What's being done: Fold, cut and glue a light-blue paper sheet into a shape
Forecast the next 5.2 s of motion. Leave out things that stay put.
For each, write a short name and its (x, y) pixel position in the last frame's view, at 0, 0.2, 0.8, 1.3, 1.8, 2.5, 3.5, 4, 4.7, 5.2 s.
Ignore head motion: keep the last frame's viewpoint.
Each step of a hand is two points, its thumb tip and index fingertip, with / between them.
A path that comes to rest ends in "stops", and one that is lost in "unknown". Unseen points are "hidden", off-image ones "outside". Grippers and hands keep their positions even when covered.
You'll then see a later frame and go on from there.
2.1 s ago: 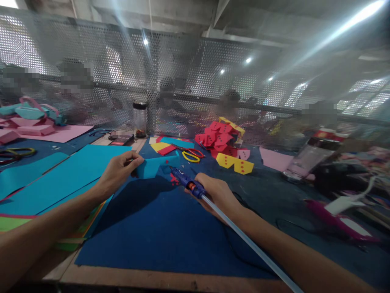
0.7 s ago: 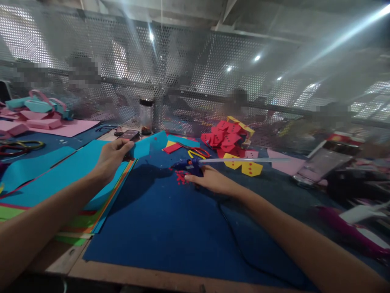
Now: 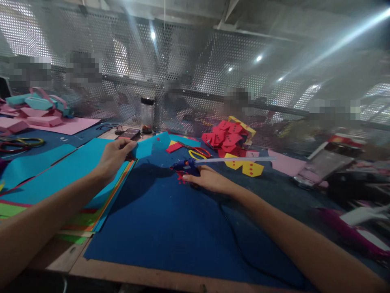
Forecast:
light-blue paper cutout: (152, 145) (152, 145) (153, 144) (153, 144) (156, 150) (163, 159) stops
blue hot glue gun: (188, 166) (187, 166) (187, 166) (189, 165) (208, 168) (203, 180) (200, 182) stops
left hand: (139, 143)/(136, 147) (139, 144)/(137, 147) (139, 143)/(136, 148) (140, 143)/(137, 147) (145, 147)/(141, 152) (151, 152)/(147, 158) stops
right hand: (182, 176)/(186, 181) (182, 176)/(186, 181) (181, 176)/(185, 181) (184, 174)/(188, 178) (198, 180)/(198, 179) (196, 188)/(206, 188) (196, 187)/(200, 184) (196, 185)/(200, 183) (196, 186)/(201, 185) (196, 187)/(203, 187)

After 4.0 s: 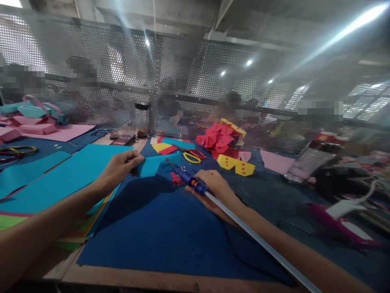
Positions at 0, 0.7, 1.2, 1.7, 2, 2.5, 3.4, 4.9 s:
light-blue paper cutout: (158, 163) (158, 161) (158, 161) (158, 161) (158, 161) (158, 161) (156, 159) (143, 145)
blue hot glue gun: (192, 182) (192, 182) (192, 182) (191, 182) (191, 182) (191, 182) (198, 173) (183, 169)
left hand: (147, 156)/(143, 163) (145, 156)/(141, 162) (145, 156)/(141, 162) (144, 156)/(141, 162) (145, 156)/(141, 162) (145, 155)/(141, 162) (144, 155)/(141, 161) (131, 146)/(128, 152)
right hand: (188, 186)/(192, 184) (188, 187)/(193, 185) (189, 188)/(195, 187) (188, 187)/(196, 188) (188, 187)/(196, 188) (188, 186)/(197, 188) (189, 183)/(192, 187) (178, 179)/(181, 181)

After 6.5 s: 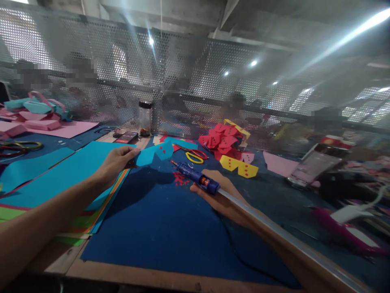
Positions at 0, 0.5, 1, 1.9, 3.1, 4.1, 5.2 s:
light-blue paper cutout: (154, 153) (158, 156) (159, 156) (160, 158) (159, 157) (159, 157) (183, 180)
blue hot glue gun: (199, 177) (196, 181) (195, 183) (194, 183) (195, 182) (197, 179) (212, 164)
left hand: (145, 150)/(140, 155) (147, 152)/(142, 157) (147, 153)/(143, 159) (149, 153)/(143, 160) (149, 153)/(142, 158) (149, 152)/(142, 159) (170, 169)/(164, 174)
right hand: (191, 186)/(200, 188) (195, 188)/(194, 184) (198, 189)/(192, 185) (201, 189)/(194, 184) (194, 188)/(193, 183) (191, 182)/(197, 180) (201, 171)/(202, 174)

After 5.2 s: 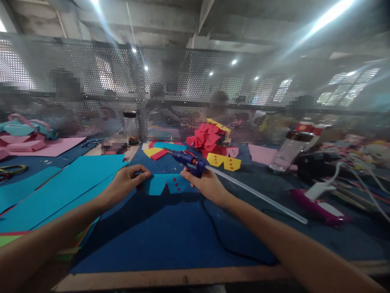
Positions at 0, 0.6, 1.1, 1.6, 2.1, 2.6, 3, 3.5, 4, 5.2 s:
light-blue paper cutout: (167, 181) (169, 182) (161, 176) (162, 173) (163, 174) (163, 174) (163, 174) (162, 174) (161, 170) (142, 152)
blue hot glue gun: (191, 163) (192, 160) (183, 175) (172, 188) (172, 190) (172, 190) (172, 190) (172, 190) (174, 182) (188, 172)
left hand: (152, 172)/(149, 178) (150, 179)/(148, 183) (145, 174)/(144, 178) (144, 174)/(144, 177) (144, 175)/(144, 179) (145, 176)/(145, 180) (145, 176)/(145, 180) (145, 176)/(144, 180) (144, 174)/(144, 178) (129, 159)/(126, 162)
right hand: (182, 171)/(184, 173) (183, 169)/(184, 170) (176, 181)/(182, 184) (168, 196)/(174, 194) (170, 197)/(176, 195) (174, 198)/(178, 195) (174, 197)/(179, 196) (173, 197)/(180, 196) (169, 192)/(173, 192) (183, 183)/(189, 184)

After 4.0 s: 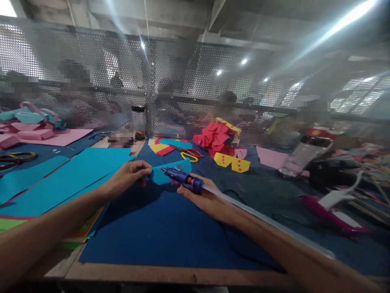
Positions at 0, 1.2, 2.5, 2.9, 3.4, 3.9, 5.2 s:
light-blue paper cutout: (170, 167) (152, 147) (153, 147) (158, 154) (167, 165) (169, 169) (171, 170)
blue hot glue gun: (185, 180) (196, 171) (196, 169) (195, 170) (187, 181) (184, 189) (183, 189)
left hand: (153, 169)/(152, 174) (139, 153)/(135, 156) (140, 155)/(136, 158) (144, 158)/(142, 160) (150, 166)/(150, 169) (152, 169)/(152, 172) (153, 170)/(152, 174)
right hand: (179, 189)/(182, 190) (192, 181)/(197, 183) (190, 178)/(194, 179) (186, 182)/(187, 181) (182, 191)/(189, 190) (189, 193)/(183, 189) (187, 192)/(184, 189)

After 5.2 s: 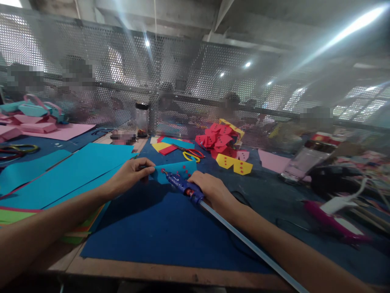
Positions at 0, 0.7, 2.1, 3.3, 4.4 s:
light-blue paper cutout: (174, 169) (173, 167) (173, 167) (165, 156) (161, 151)
blue hot glue gun: (186, 189) (186, 189) (186, 189) (197, 173) (205, 177)
left hand: (156, 168)/(155, 172) (155, 166)/(154, 168) (155, 166)/(154, 170) (151, 158)/(147, 161) (147, 155)/(144, 158)
right hand: (190, 192)/(187, 189) (190, 193)/(188, 190) (190, 192)/(193, 193) (188, 183)/(191, 185) (202, 188)/(206, 189)

